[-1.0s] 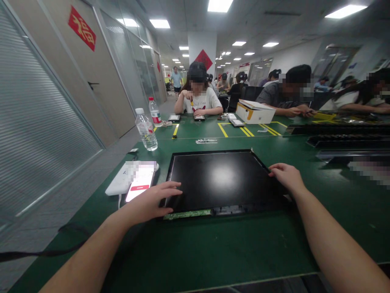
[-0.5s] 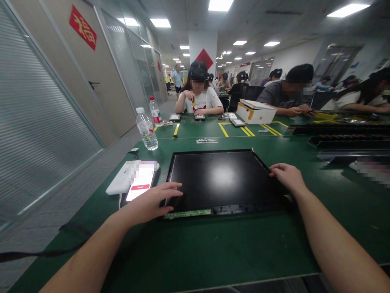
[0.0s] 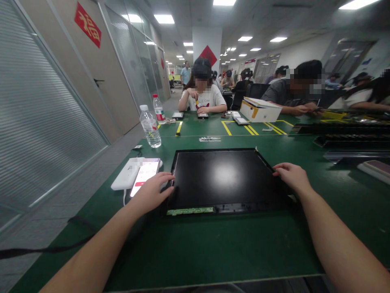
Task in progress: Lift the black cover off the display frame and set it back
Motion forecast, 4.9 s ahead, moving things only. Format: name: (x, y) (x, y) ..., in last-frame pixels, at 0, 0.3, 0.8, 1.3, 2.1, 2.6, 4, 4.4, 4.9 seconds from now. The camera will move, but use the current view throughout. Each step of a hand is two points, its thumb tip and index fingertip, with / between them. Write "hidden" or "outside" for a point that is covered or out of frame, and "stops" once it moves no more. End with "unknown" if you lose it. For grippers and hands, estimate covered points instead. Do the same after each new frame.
flat black cover panel: (222, 176) (222, 176) (222, 176) (222, 176) (221, 176) (220, 174) (219, 173) (218, 172) (219, 167)
left hand: (173, 187)/(176, 180) (172, 187)/(174, 179) (171, 185)/(175, 181) (171, 185)/(175, 181) (169, 188)/(176, 178) (169, 179)/(174, 169) (179, 182)/(177, 169) (179, 178)/(178, 165) (179, 178)/(177, 161)

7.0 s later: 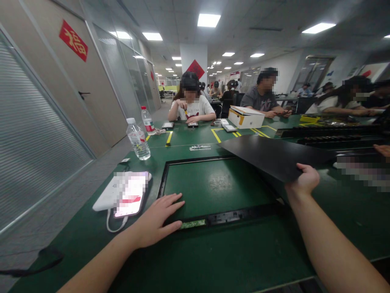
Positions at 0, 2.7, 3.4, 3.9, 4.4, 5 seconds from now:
flat black cover panel: (277, 155) (277, 156) (270, 153) (248, 160) (221, 169) (206, 175)
left hand: (179, 224)/(186, 203) (181, 230)/(187, 203) (177, 214)/(183, 195) (159, 185)/(157, 174) (160, 189)/(165, 178) (148, 187)/(153, 175)
right hand: (297, 165)/(303, 169) (286, 172)/(294, 170) (288, 164)/(294, 163) unknown

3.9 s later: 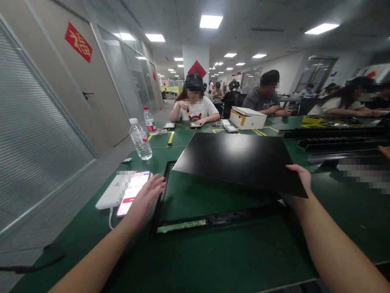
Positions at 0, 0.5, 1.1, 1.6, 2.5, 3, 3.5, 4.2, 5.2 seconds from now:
flat black cover panel: (249, 161) (223, 170) (207, 176) (203, 173) (205, 177) (208, 180) stops
left hand: (161, 184)/(159, 174) (162, 189)/(166, 178) (150, 186)/(155, 175) (148, 184)/(152, 174) (160, 188)/(162, 178) (164, 189)/(166, 180) (167, 190)/(168, 181) (167, 190)/(168, 181) (168, 193)/(169, 183)

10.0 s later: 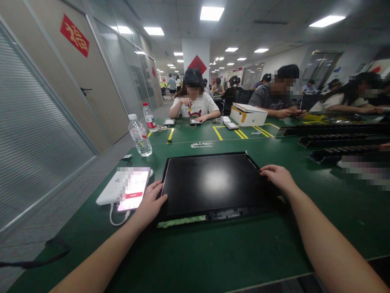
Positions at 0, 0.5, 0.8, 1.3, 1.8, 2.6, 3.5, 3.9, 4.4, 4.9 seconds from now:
left hand: (166, 194)/(167, 185) (167, 193)/(167, 186) (167, 193)/(167, 186) (172, 204)/(173, 187) (171, 215)/(179, 199) (163, 196)/(168, 186) (164, 193)/(162, 175) (164, 192)/(162, 175) (166, 193)/(162, 178) (166, 193)/(165, 178)

